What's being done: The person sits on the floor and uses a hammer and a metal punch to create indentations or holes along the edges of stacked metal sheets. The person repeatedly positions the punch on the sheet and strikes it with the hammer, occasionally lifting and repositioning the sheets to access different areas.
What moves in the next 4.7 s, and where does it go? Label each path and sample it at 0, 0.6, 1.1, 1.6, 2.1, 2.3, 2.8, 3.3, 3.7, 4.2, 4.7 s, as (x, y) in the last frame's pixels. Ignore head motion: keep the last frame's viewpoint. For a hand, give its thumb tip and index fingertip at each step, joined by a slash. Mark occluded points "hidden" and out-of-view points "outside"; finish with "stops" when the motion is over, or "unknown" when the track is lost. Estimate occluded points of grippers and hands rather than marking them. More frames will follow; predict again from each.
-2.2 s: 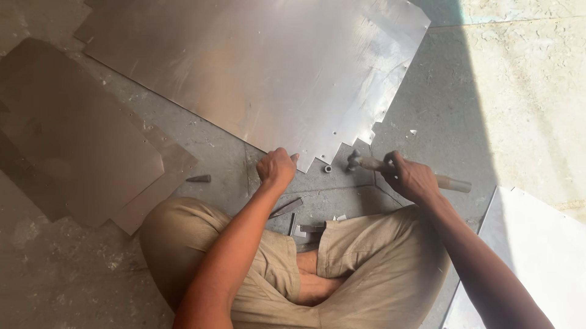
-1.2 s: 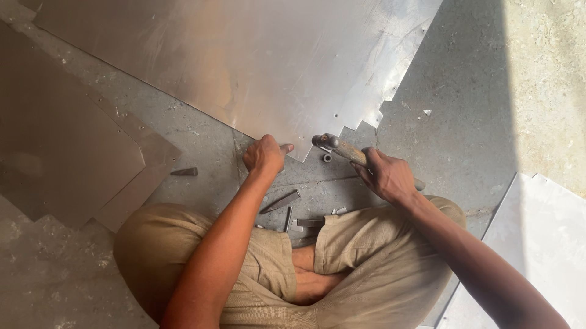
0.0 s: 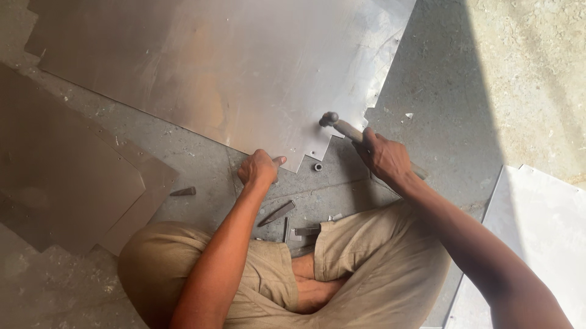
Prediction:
ball-peen hammer with wooden handle: (361, 139) (382, 151) (350, 164) (352, 166) (361, 147) (358, 145) (358, 171) (432, 203) (432, 203) (432, 203) (426, 186)
large notched silver metal sheets: (243, 50) (242, 47) (241, 52) (240, 52) (240, 51) (242, 49) (241, 53) (244, 51) (245, 38) (294, 14) (306, 64)
left hand: (285, 160)/(270, 174) (285, 159)/(270, 171) (286, 160)/(271, 170) (285, 160)/(271, 171) (284, 162)/(269, 175) (284, 162)/(270, 174) (281, 162)/(266, 173) (187, 127)/(190, 134) (191, 113)/(202, 123) (294, 82)/(323, 108) (312, 162)/(332, 180)
right hand: (356, 145)/(369, 142) (380, 154)/(392, 152) (350, 160)/(363, 158) (352, 164)/(363, 160) (356, 145)/(370, 141) (354, 145)/(368, 143) (358, 169)/(366, 164) (360, 184)/(364, 171) (327, 188)/(332, 166) (299, 131)/(293, 123) (402, 177)/(410, 167)

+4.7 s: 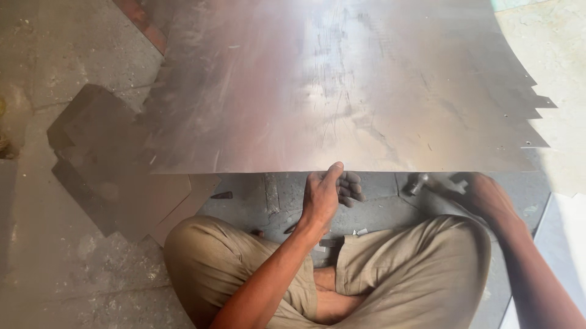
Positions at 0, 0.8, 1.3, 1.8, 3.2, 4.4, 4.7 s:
ball-peen hammer with wooden handle: (453, 188) (509, 276) (503, 270) (507, 266) (352, 111) (347, 121) (362, 112)
large notched silver metal sheets: (339, 78) (351, 109) (348, 114) (335, 105) stops
thin metal punch: (314, 237) (314, 237) (314, 237) hidden (326, 109) (327, 114) (321, 106)
left hand: (339, 158)/(358, 176) (362, 193)/(375, 208) (364, 199)/(375, 212) (316, 235)/(317, 233) (331, 110)/(325, 113) (334, 117)/(328, 117) (331, 110)/(325, 114)
right hand: (439, 191)/(449, 182) (481, 260)/(493, 247) (477, 257)/(492, 245) (502, 272)/(520, 275) (378, 152)/(393, 145) (374, 161)/(387, 159) (378, 166)/(393, 163)

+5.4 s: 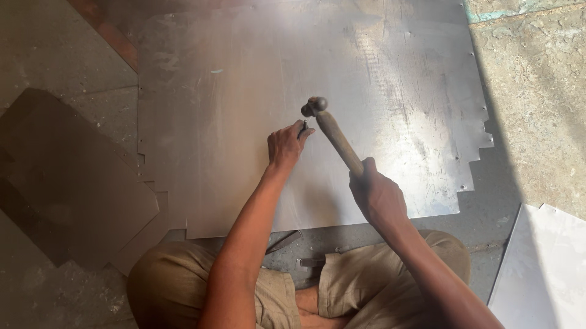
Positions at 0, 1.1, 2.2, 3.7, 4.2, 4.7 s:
ball-peen hammer with wooden handle: (342, 148) (349, 314) (347, 308) (318, 173) (409, 206) outside
large notched silver metal sheets: (309, 114) (301, 114) (295, 128) (276, 145) (276, 145) (335, 142)
thin metal punch: (303, 128) (259, 210) (271, 211) (304, 161) hidden hidden
left hand: (312, 131)/(301, 132) (268, 203)/(272, 211) (284, 203)/(289, 217) (313, 174)/(289, 141) (281, 218)/(282, 223) (238, 196)/(245, 197)
right hand: (352, 178)/(366, 175) (348, 295)/(348, 290) (363, 304)/(362, 301) (346, 181)/(346, 151) (415, 192)/(416, 167) (459, 217)/(479, 193)

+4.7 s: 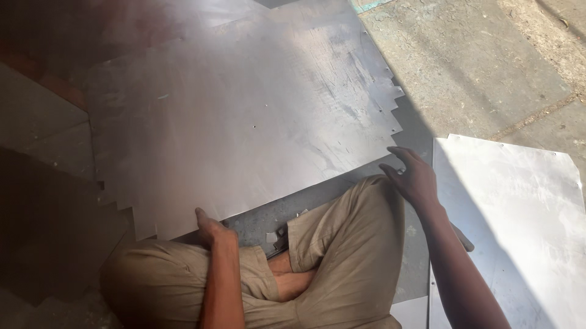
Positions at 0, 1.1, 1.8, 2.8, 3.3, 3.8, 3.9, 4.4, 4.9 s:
ball-peen hammer with wooden handle: (458, 234) (458, 234) (417, 195) (248, 175) (265, 174) (282, 163) (285, 162) (286, 152) (298, 164)
large notched silver metal sheets: (245, 117) (168, 2) (157, 91) (190, 111) (210, 123) (209, 141) stops
left hand: (199, 210)/(207, 212) (196, 44)/(195, 30) (201, 177)/(200, 166) (223, 184)/(210, 183) (214, 182)/(208, 182) (260, 247)/(261, 248) (235, 229)/(235, 230) (139, 265)/(124, 264) (204, 306)/(206, 313)
right hand: (382, 174)/(391, 151) (319, 154)/(316, 135) (417, 202)/(428, 191) (269, 180)/(277, 172) (280, 177)/(284, 170) (294, 176)/(301, 166) (296, 176)/(304, 166) (295, 167)/(301, 157) (310, 240)/(299, 232)

